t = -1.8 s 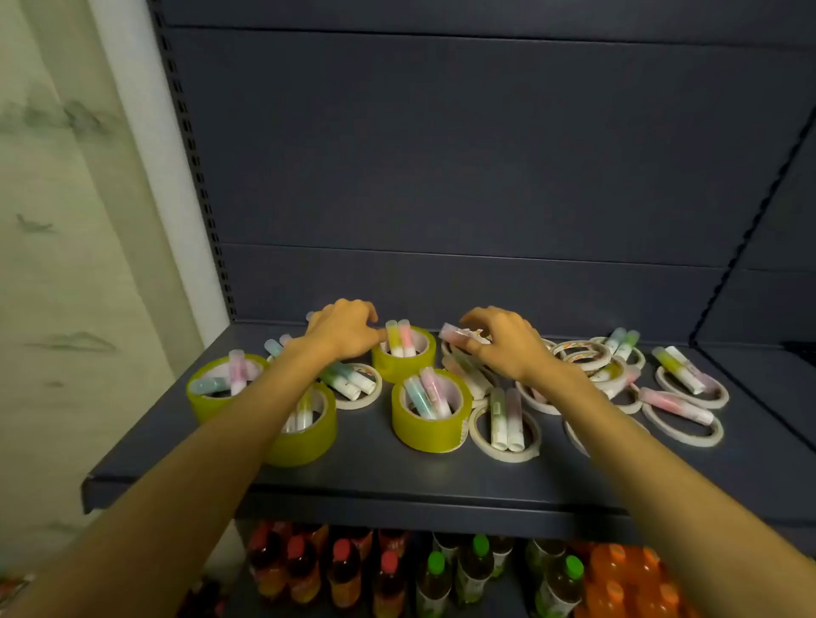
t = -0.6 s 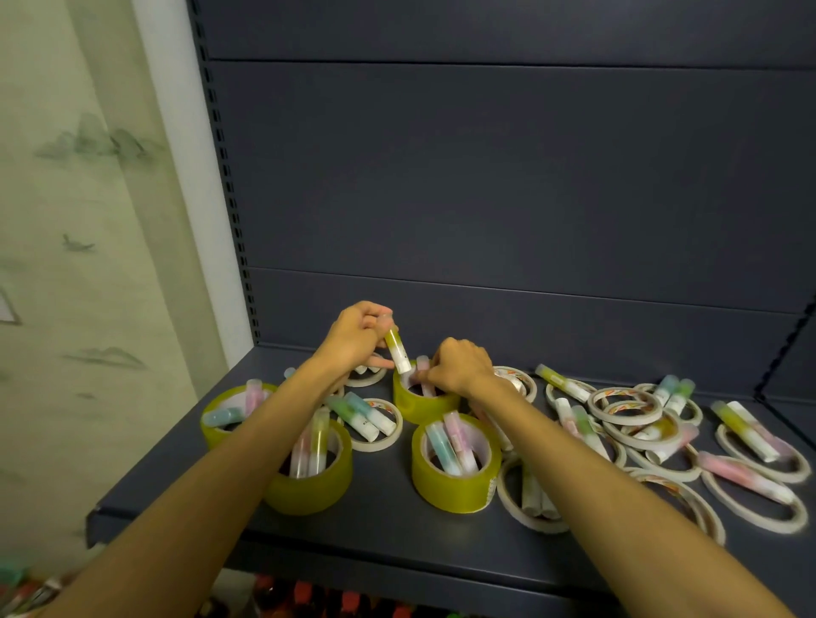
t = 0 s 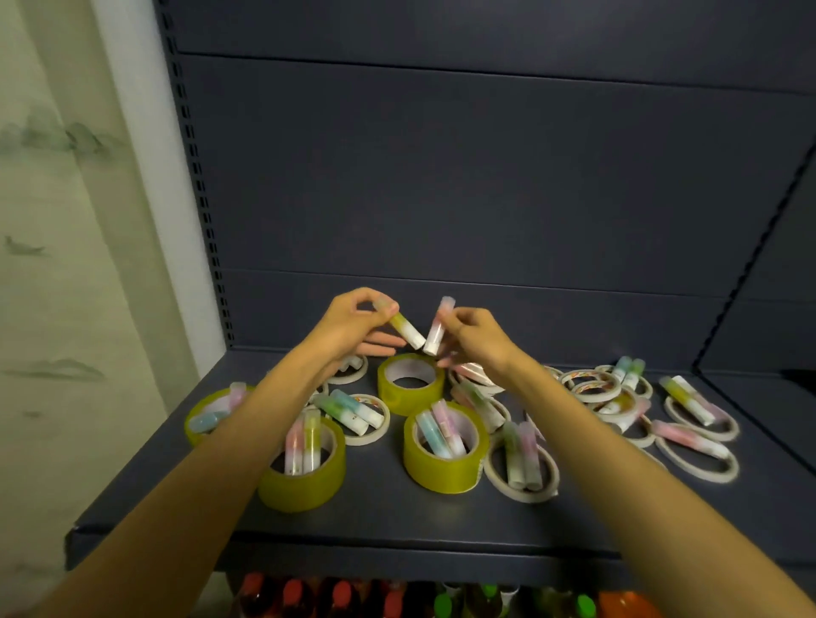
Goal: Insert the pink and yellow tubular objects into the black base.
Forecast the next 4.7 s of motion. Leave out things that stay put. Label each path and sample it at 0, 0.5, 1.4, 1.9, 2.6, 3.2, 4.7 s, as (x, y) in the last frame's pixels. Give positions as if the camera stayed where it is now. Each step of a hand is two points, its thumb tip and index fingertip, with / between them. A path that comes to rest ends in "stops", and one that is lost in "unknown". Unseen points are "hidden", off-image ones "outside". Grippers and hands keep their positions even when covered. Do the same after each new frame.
yellow glue stick: (404, 327) (555, 358) outside outside (803, 352) (802, 356) (810, 360)
pink glue stick: (439, 326) (621, 376) outside outside outside outside outside
left hand: (398, 307)/(395, 311) (560, 335)/(560, 336) outside outside (809, 363)/(800, 359) (811, 365)/(791, 358) outside
right hand: (439, 312)/(436, 333) (624, 368)/(598, 370) outside outside outside outside outside

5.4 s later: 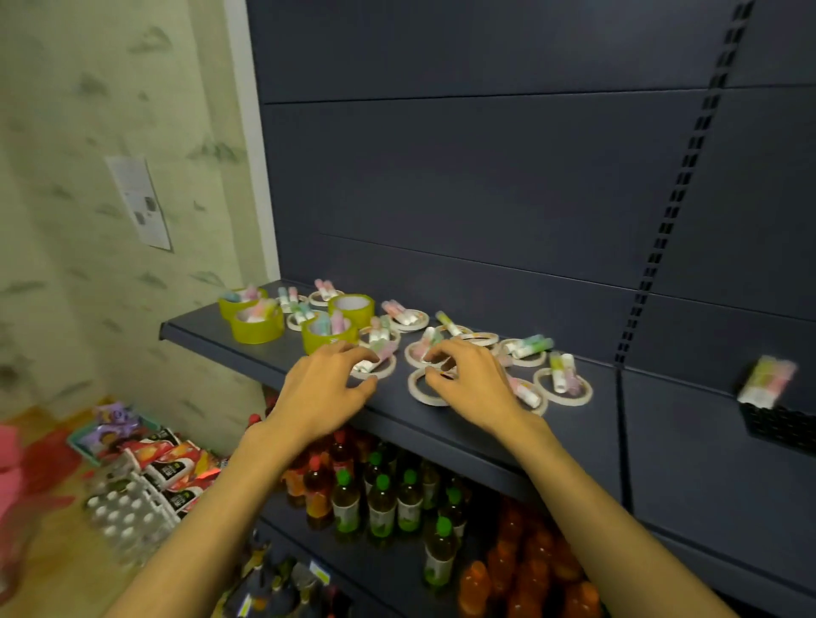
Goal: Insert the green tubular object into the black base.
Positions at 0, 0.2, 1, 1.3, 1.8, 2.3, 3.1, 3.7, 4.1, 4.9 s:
green glue stick: (373, 351) (373, 351) (373, 351) (373, 343) (374, 329) (375, 314) (485, 364) (716, 424) (781, 396) outside
thin white tape roll: (430, 386) (430, 386) (430, 386) (430, 386) (430, 386) (437, 383) (548, 412) outside outside outside
left hand: (377, 375)/(377, 357) (326, 367)/(331, 350) (362, 338)/(366, 336) (381, 338)/(366, 341) (380, 335)/(368, 336) (367, 315)/(373, 314) (478, 367)/(484, 359) (727, 434)/(727, 419) (803, 405)/(786, 375) outside
right hand: (427, 371)/(426, 360) (380, 362)/(380, 357) (404, 334)/(402, 331) (415, 353)/(416, 350) (433, 365)/(433, 365) (404, 383)/(420, 385) (526, 426)/(532, 422) outside outside outside

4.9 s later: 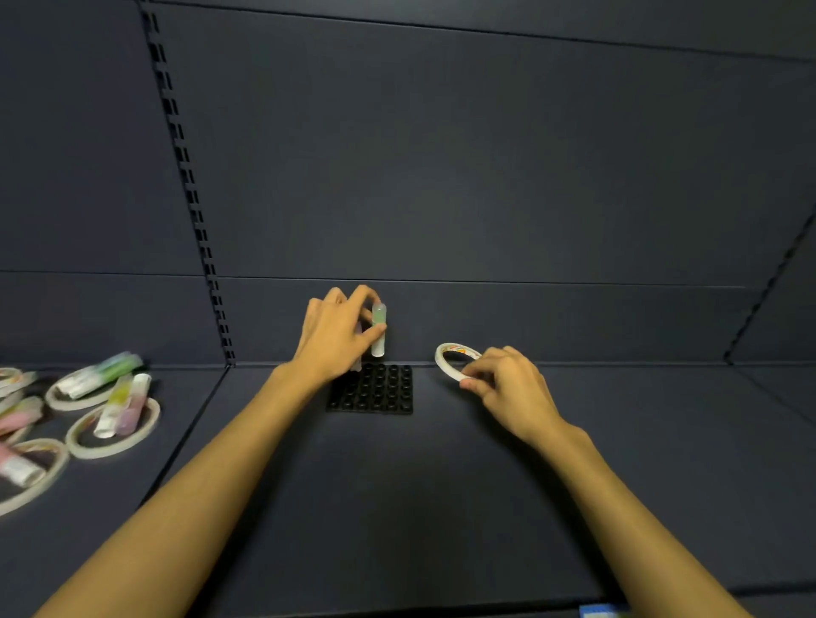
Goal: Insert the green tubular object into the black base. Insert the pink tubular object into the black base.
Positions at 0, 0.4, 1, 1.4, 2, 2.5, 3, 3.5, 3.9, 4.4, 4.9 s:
green glue stick: (379, 330) (376, 344) (370, 349) stops
thin white tape roll: (459, 362) (470, 355) (464, 353) (457, 358) (493, 366) (489, 381) stops
left hand: (384, 322)/(376, 307) (378, 323)/(371, 316) (373, 326)/(366, 325) (374, 338)/(366, 330) (370, 340)/(367, 322) (364, 352)/(366, 342) (335, 419)/(330, 393) outside outside outside outside
right hand: (462, 378)/(461, 373) (474, 370)/(472, 364) (469, 368)/(467, 364) (464, 373)/(461, 369) (503, 383)/(497, 381) (503, 400)/(496, 391) (428, 410)/(417, 401) (153, 512)/(146, 493) outside outside outside

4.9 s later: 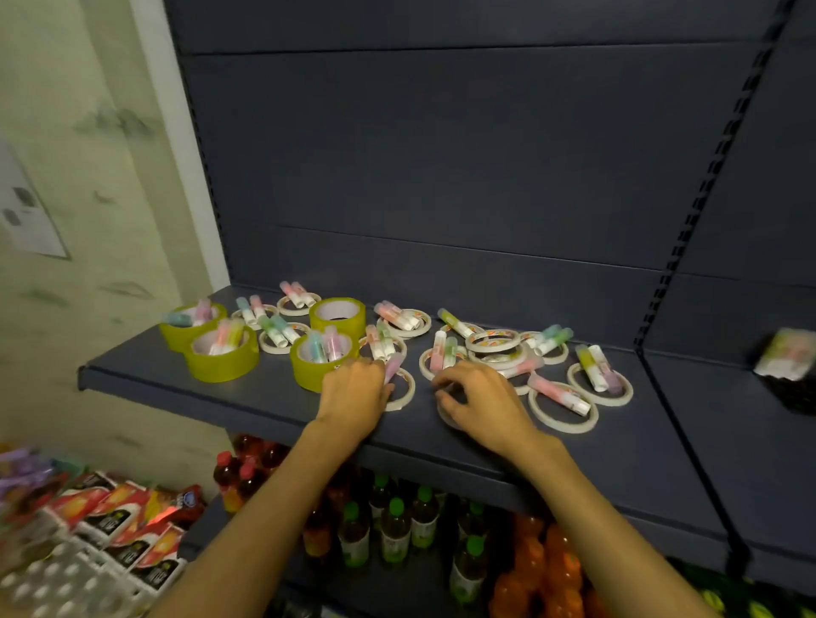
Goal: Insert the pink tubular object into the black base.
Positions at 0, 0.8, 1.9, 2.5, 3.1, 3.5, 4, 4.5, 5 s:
lilac-pink glue stick: (393, 368) (359, 322) (813, 416) outside outside outside outside outside outside
thin white tape roll: (394, 389) (384, 389) outside outside outside outside outside outside outside
left hand: (394, 377)/(377, 370) (358, 337)/(361, 328) outside outside outside outside outside outside outside
right hand: (439, 392)/(431, 383) (388, 406)/(383, 401) outside outside outside outside outside outside outside

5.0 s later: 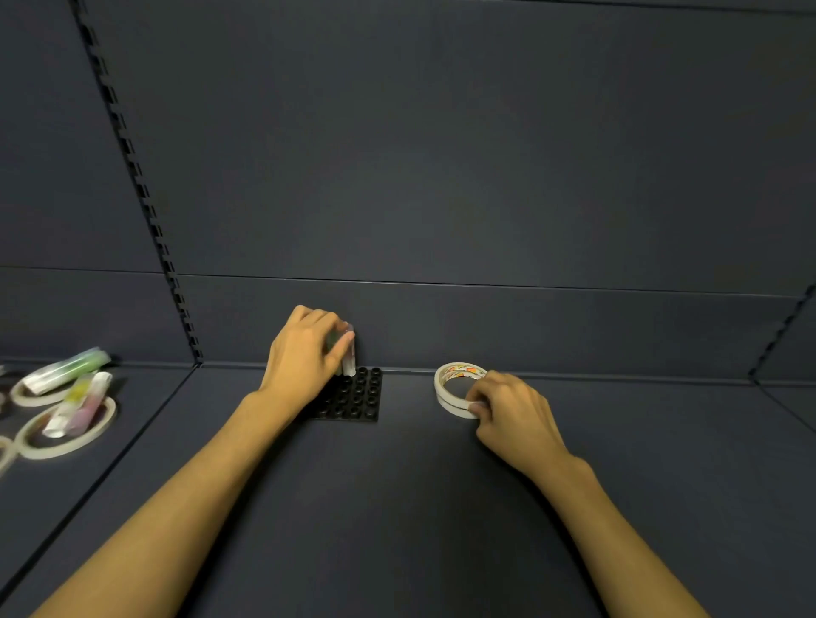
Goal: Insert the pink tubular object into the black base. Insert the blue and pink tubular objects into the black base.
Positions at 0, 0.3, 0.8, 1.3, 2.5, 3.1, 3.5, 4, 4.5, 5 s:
pale pink glue stick: hidden hidden hidden outside outside outside outside outside outside (70, 606)
left hand: (349, 335)/(341, 333) (348, 328)/(345, 323) (261, 418)/(260, 385) outside outside outside outside outside outside outside
right hand: (478, 404)/(473, 404) (475, 407)/(469, 398) (348, 435)/(342, 416) outside outside outside outside outside outside (42, 606)/(68, 581)

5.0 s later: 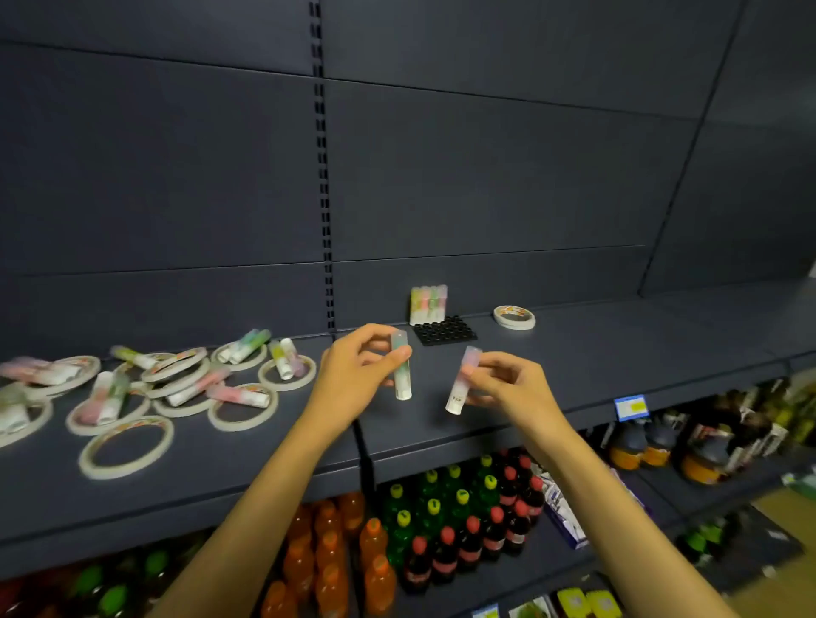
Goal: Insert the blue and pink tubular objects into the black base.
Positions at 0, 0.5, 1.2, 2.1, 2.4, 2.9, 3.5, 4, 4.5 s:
blue glue stick: (400, 364) (437, 312) (457, 285) (455, 295) (453, 298) stops
pale pink glue stick: (463, 380) (492, 336) (478, 298) (457, 300) stops
left hand: (404, 348)/(404, 341) (438, 302)/(434, 296) (457, 279)/(452, 271) (459, 285)/(453, 279) (456, 283)/(450, 279) (455, 289)/(449, 285) (455, 288)/(452, 279) (410, 321)/(401, 306) (237, 426)/(227, 402)
right hand: (465, 371)/(461, 368) (496, 329)/(496, 324) (479, 291)/(481, 289) (458, 296)/(457, 295) (457, 292)/(457, 295) (456, 296)/(457, 296) (463, 293)/(467, 294) (425, 321)/(421, 318) (270, 388)/(263, 386)

